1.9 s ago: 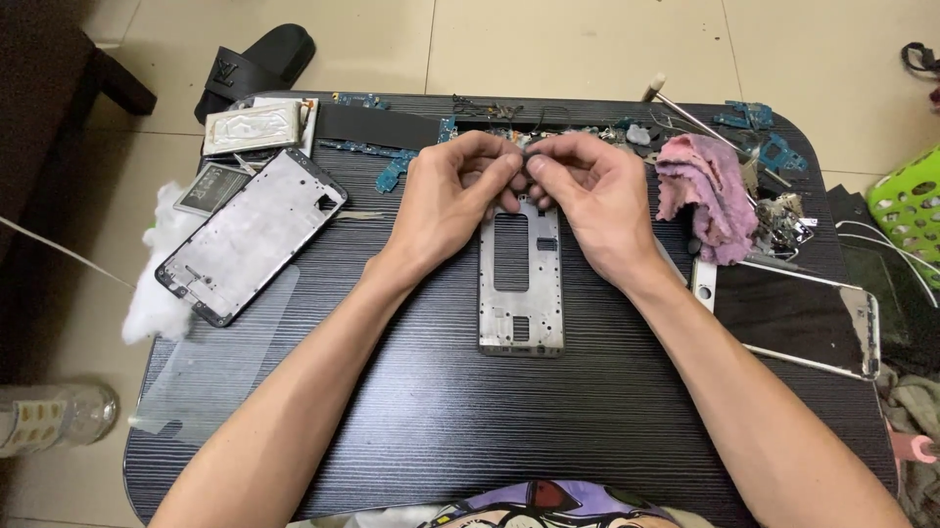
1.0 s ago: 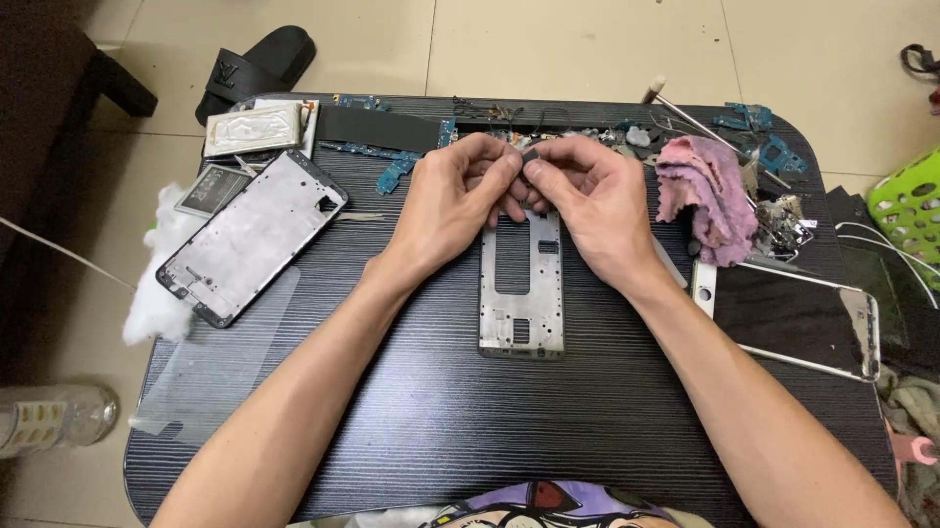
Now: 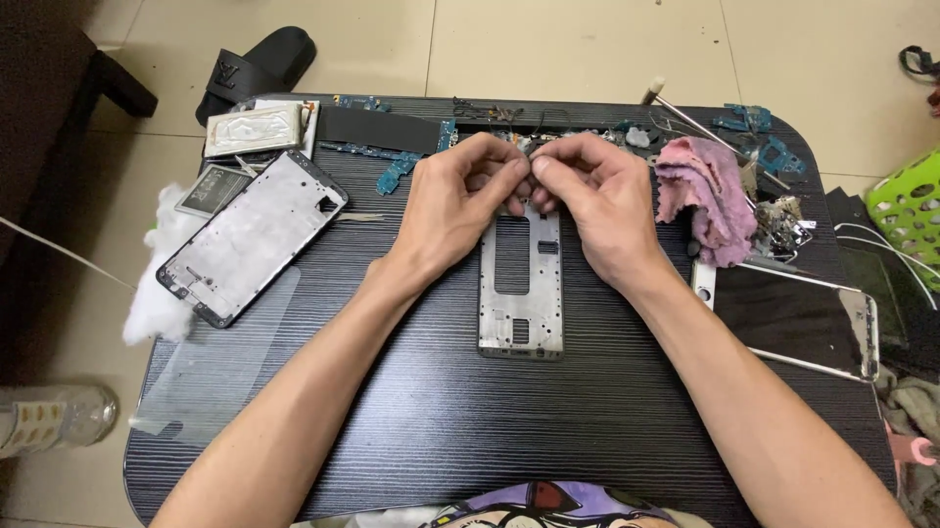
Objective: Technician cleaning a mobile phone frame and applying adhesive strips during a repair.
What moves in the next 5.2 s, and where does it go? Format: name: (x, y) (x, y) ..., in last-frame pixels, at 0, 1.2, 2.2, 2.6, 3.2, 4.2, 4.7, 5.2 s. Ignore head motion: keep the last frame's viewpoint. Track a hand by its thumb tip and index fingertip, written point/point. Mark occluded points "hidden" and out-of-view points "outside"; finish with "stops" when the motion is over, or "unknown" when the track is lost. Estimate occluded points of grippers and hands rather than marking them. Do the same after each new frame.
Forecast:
black-edged phone panel with silver back: (251, 239) (251, 239) (251, 239) (251, 239) (251, 239) (251, 239) (209, 235) (213, 229)
small white-handled scissors: (245, 166) (245, 166) (245, 166) (245, 166) (245, 166) (245, 166) (301, 166) (357, 167)
left hand: (520, 163)/(528, 162) (506, 155)/(517, 164) (512, 162)/(520, 154) (502, 165)/(514, 158) (491, 158)/(493, 137) (331, 227)/(293, 150) (279, 224)/(174, 154) (297, 201)/(175, 163)
right hand: (538, 164)/(533, 156) (540, 154)/(530, 157) (538, 160)/(529, 157) (535, 210)/(529, 206) (520, 227)/(521, 212) (359, 187)/(329, 166) (314, 178)/(285, 146) (297, 184)/(290, 162)

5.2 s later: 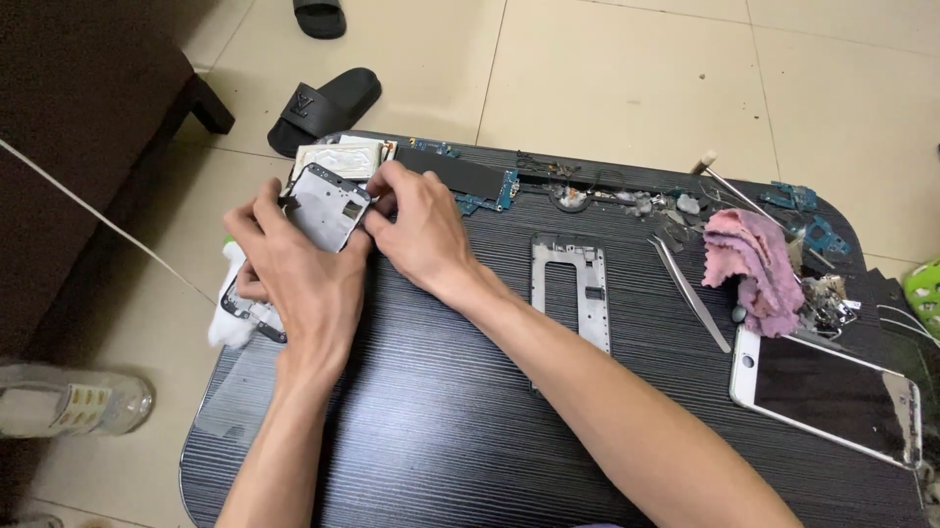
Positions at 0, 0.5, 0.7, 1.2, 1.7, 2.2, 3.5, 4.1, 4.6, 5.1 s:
black-edged phone panel with silver back: (298, 249) (314, 256) (327, 259) stops
small white-handled scissors: (426, 206) (477, 211) (540, 227) (585, 234) (596, 234) (598, 245) stops
left hand: (372, 231)/(277, 188) (385, 239)/(307, 188) (428, 221)/(387, 169) (597, 207)/(576, 194) (604, 202)/(586, 186) (579, 194)/(568, 183) (577, 187)/(569, 177) (582, 192)/(574, 181) (583, 193)/(576, 182) (588, 197)/(581, 184)
right hand: (373, 216)/(370, 196) (505, 221)/(514, 206) (573, 241)/(583, 231) (599, 234)/(606, 233) (587, 240)/(615, 211) (592, 262)/(594, 215) (591, 280)/(589, 233) (590, 284)/(588, 238) (594, 280)/(591, 234) (595, 275)/(592, 232)

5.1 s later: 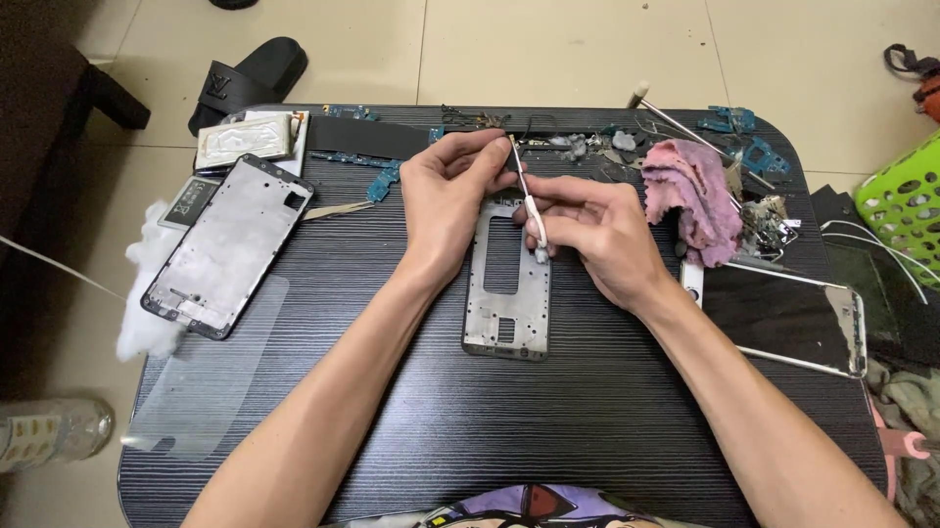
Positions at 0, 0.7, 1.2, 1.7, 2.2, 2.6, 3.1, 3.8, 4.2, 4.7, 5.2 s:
left hand: (507, 143)/(502, 131) (511, 147)/(506, 129) (491, 140)/(491, 119) (493, 138)/(489, 138) (494, 139)/(491, 142) (495, 141)/(492, 142) (498, 139)/(494, 125) (494, 147)/(496, 124) (494, 151)/(479, 132) (490, 157)/(476, 127) (488, 159)/(475, 130)

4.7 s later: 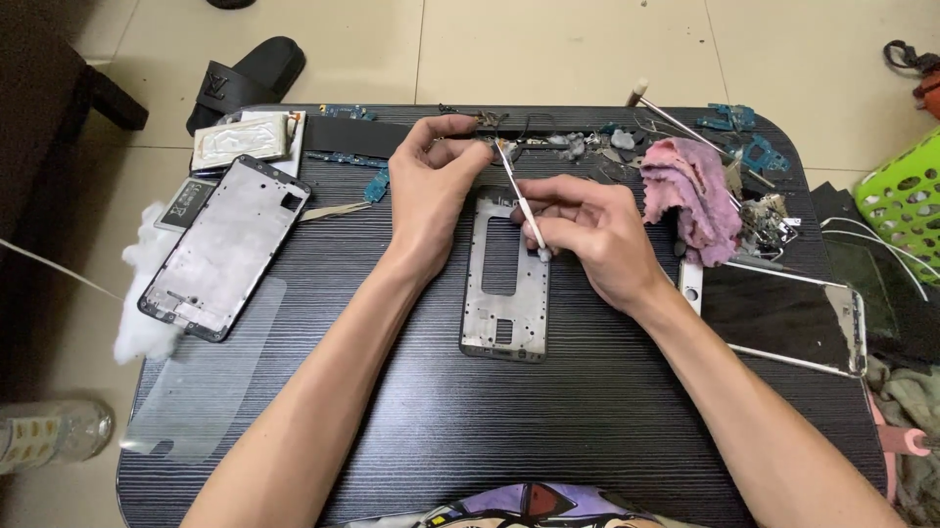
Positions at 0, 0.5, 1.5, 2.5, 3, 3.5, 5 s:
silver phone midframe with cutouts: (507, 279) (507, 279) (507, 279) (487, 264) (447, 239) (442, 218) (454, 196)
small white-handled scissors: (521, 199) (522, 198) hidden (568, 171) stops
small dark gray strip: (495, 151) (494, 152) (530, 148) (530, 202) (528, 212) (523, 216) (515, 223)
left hand: (488, 156)/(475, 125) (487, 157)/(473, 128) (527, 152)/(509, 130) (508, 213)/(518, 167) (490, 194)/(510, 201) (489, 184)/(494, 174) (514, 190)/(515, 187)
right hand: (525, 229)/(516, 188) (523, 229)/(513, 183) (538, 157)/(535, 141) (550, 201)/(532, 200) (546, 206)/(527, 212) (538, 216)/(522, 217) (524, 223)/(518, 226)

